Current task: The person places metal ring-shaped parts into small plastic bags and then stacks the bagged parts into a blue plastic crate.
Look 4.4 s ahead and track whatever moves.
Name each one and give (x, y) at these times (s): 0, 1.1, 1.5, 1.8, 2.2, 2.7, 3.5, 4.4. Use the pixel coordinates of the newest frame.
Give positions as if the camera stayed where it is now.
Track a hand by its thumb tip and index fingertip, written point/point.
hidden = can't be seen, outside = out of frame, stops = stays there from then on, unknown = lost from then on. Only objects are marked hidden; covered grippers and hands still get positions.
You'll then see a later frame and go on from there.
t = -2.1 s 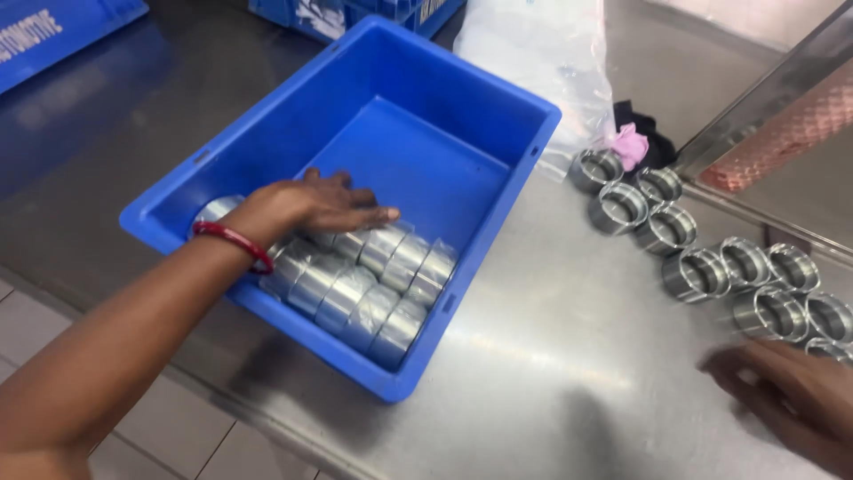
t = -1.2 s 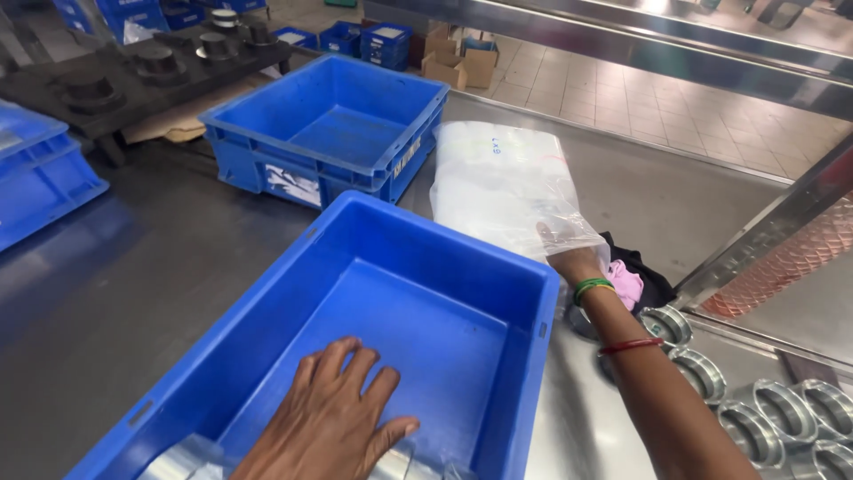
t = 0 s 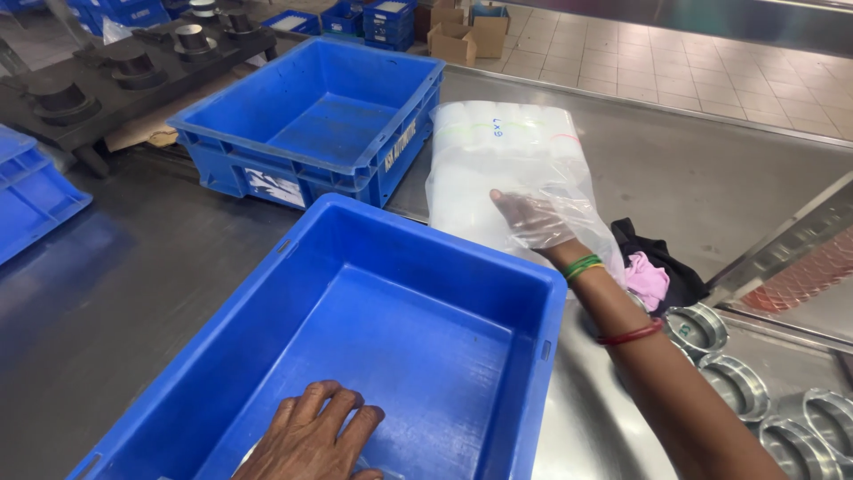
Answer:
left hand: (380, 468)/(371, 415) (377, 478)/(372, 425) outside/(368, 429) outside/(368, 430) outside/(375, 431) outside/(383, 428) outside/(380, 441) (354, 444)/(352, 394)
right hand: (504, 213)/(498, 193) (484, 243)/(472, 210) (484, 240)/(471, 216) (484, 251)/(464, 222) (481, 240)/(468, 206) (508, 242)/(488, 208) (504, 231)/(504, 201) (560, 267)/(558, 251)

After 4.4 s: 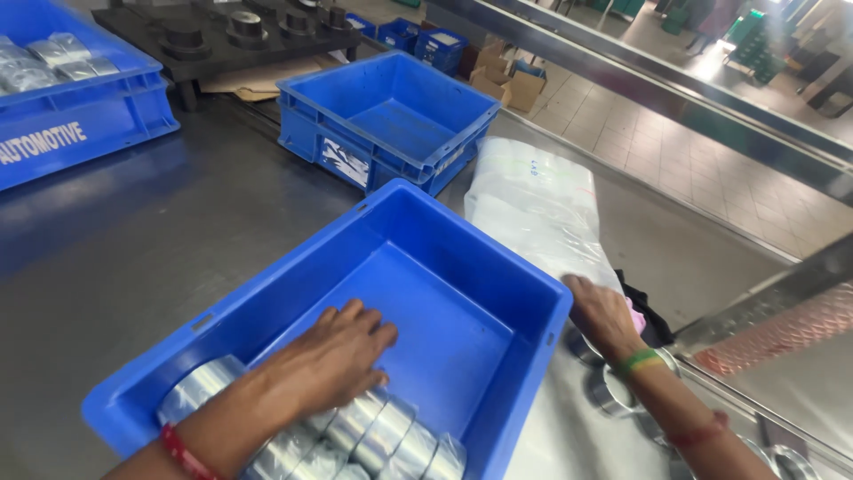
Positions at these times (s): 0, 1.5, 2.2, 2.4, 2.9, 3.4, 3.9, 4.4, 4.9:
left hand: (382, 380)/(386, 345) outside outside outside outside outside outside outside outside
right hand: (564, 303)/(565, 289) outside outside outside outside outside outside outside outside

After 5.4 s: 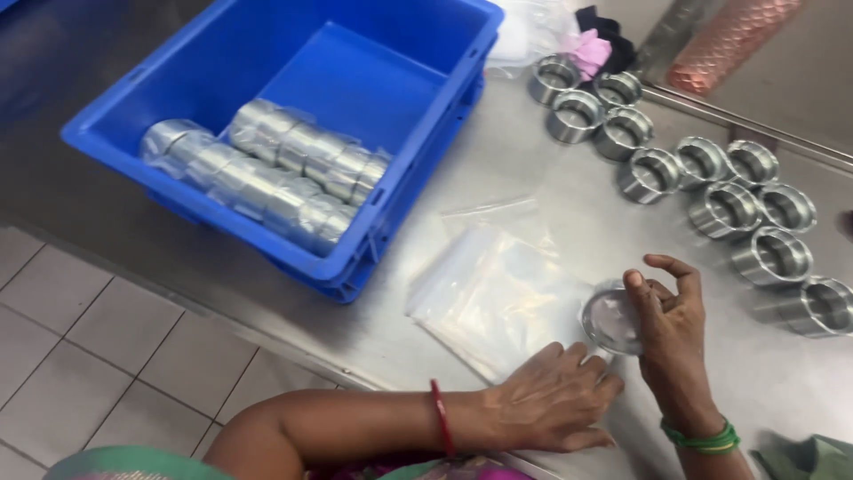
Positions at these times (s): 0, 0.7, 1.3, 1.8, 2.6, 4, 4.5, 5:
shiny metal ring: (614, 320) (495, 258) stops
shiny metal ring: (820, 308) (820, 308) (690, 317) (667, 343) (631, 319) (616, 232) stops
shiny metal ring: (773, 257) (773, 257) (773, 257) (773, 257) (773, 257) (757, 250) (660, 307) (609, 331)
left hand: (604, 443)/(600, 389) (557, 380)/(572, 363) (593, 345)/(580, 337) (594, 320)/(583, 330) (638, 344)/(654, 286) (575, 363)/(563, 359) (584, 353)/(564, 350) (578, 349)/(551, 342)
right hand: (629, 275)/(642, 261) (619, 211)/(627, 199) (677, 336)/(686, 283) (668, 363)/(651, 317) (634, 344)/(638, 318) (715, 234)/(807, 216) (661, 326)/(669, 276) (625, 349)/(620, 310)

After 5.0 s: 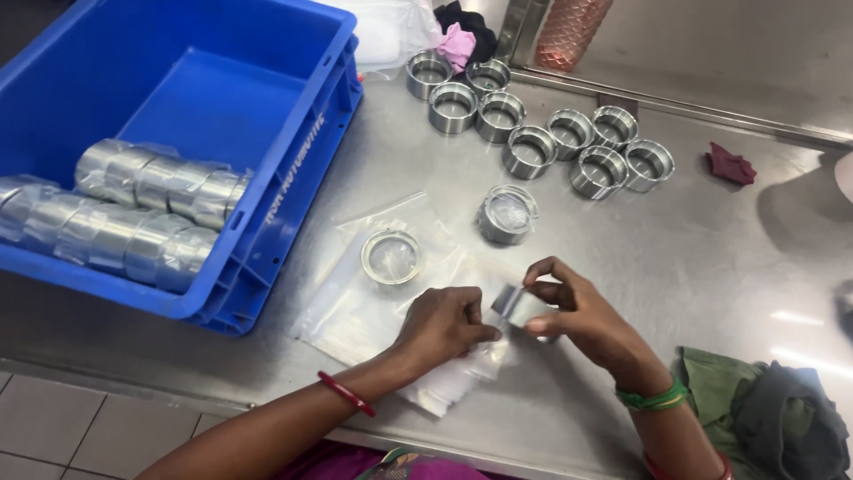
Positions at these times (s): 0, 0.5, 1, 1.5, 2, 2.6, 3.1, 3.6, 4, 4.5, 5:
shiny metal ring: (524, 311) (515, 307) (540, 319) (524, 290) (577, 277) (428, 138) stops
shiny metal ring: (529, 152) (529, 152) (529, 152) (529, 152) (529, 152) (491, 116) (554, 232) (538, 327) (541, 312) (519, 303) (541, 288)
left hand: (497, 335)/(472, 334) (487, 288)/(475, 308) (554, 297)/(535, 315) (518, 298)/(501, 272) (534, 383)/(522, 299) (499, 357)/(494, 356) (505, 341)/(493, 341) (500, 323)/(489, 333) (530, 277)/(512, 280) (531, 321)/(526, 274) (546, 304)/(516, 271)
right hand: (532, 327)/(528, 289) (514, 297)/(523, 284) (505, 326)/(524, 287) (552, 315)/(528, 302) (570, 261)/(589, 236) (451, 128)/(477, 96) (520, 256)/(537, 198) (524, 336)/(530, 290) (510, 331)/(529, 274) (541, 324)/(542, 310) (526, 334)/(551, 280)

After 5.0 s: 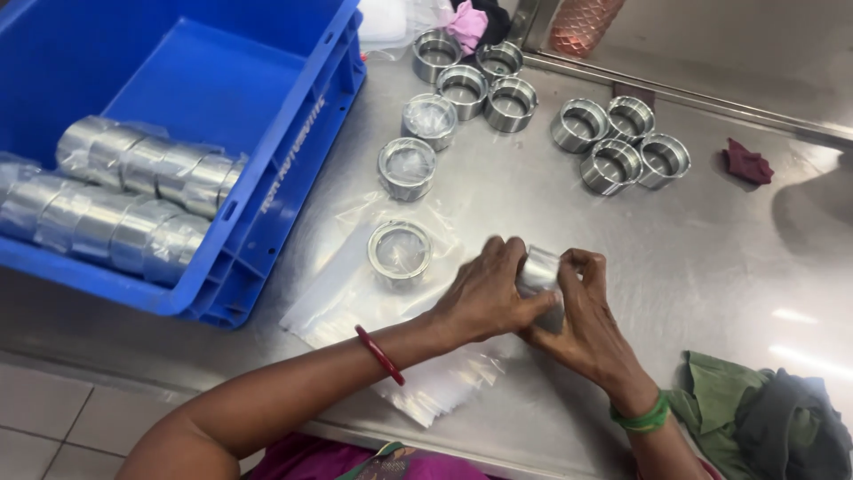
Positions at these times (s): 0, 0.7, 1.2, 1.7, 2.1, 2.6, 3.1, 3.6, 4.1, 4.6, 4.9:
shiny metal ring: (407, 168) (407, 168) (407, 168) (407, 168) (407, 168) (407, 168) (407, 168) (407, 168) (407, 168) (347, 163) (331, 164)
shiny metal ring: (540, 277) (472, 170) (443, 163) stops
shiny metal ring: (509, 104) (509, 104) (502, 96) (592, 259) (519, 306) (540, 308) (525, 285) (527, 259) (373, 136) (345, 137) (351, 151)
shiny metal ring: (498, 63) (498, 63) (497, 58) (562, 208) stops
left hand: (544, 294)/(516, 260) (500, 340)/(498, 336) (495, 337)/(486, 329) (501, 318)/(491, 319) (490, 289)/(479, 296) (547, 267)/(530, 272) (509, 295)/(495, 269) (494, 301)/(487, 257) (434, 298)/(437, 275) (399, 229)/(380, 188) (342, 168)/(298, 150)
right hand: (523, 323)/(550, 269) (479, 146)/(483, 145) (479, 89)/(497, 67) (562, 252)/(600, 207) (535, 276)/(526, 264) (510, 315)/(528, 269) (539, 306)/(529, 295) (527, 249)/(544, 235) (369, 114)/(380, 107) (340, 185)/(340, 103) (342, 207)/(332, 107)

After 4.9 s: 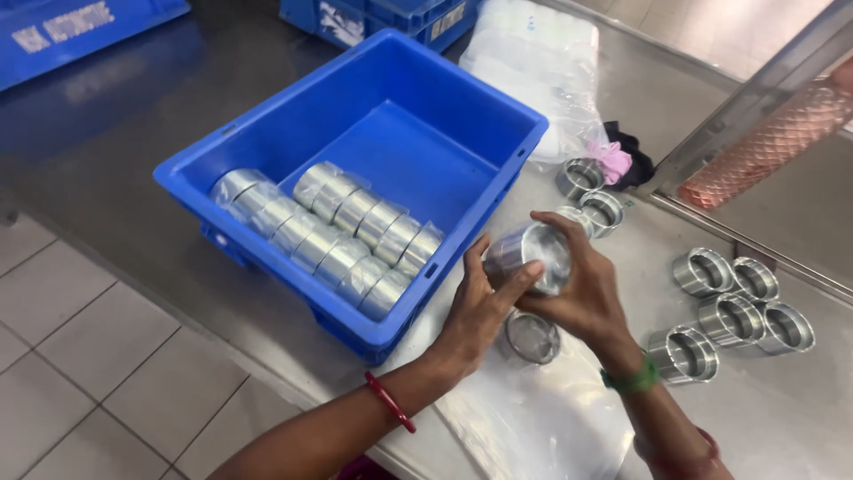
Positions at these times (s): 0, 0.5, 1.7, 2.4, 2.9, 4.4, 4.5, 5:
shiny metal ring: (510, 260) (421, 215) (291, 184) (302, 163) stops
shiny metal ring: (540, 259) (438, 230) (310, 190) (315, 178) stops
shiny metal ring: (681, 356) (681, 356) hidden (660, 361) (673, 408) (626, 400) (625, 400) (653, 379)
left hand: (531, 272)/(480, 237) (424, 220)/(414, 158) (350, 136)/(332, 151) outside/(568, 471) (588, 466)/(585, 454) (619, 408)/(612, 378) (632, 419)/(614, 382) outside/(598, 474)
right hand: (508, 300)/(538, 219) (456, 236)/(427, 188) (537, 170)/(529, 163) (630, 376)/(675, 330) (653, 413)/(694, 371) (645, 435)/(641, 416) (641, 446)/(648, 406) (670, 357)/(665, 363)

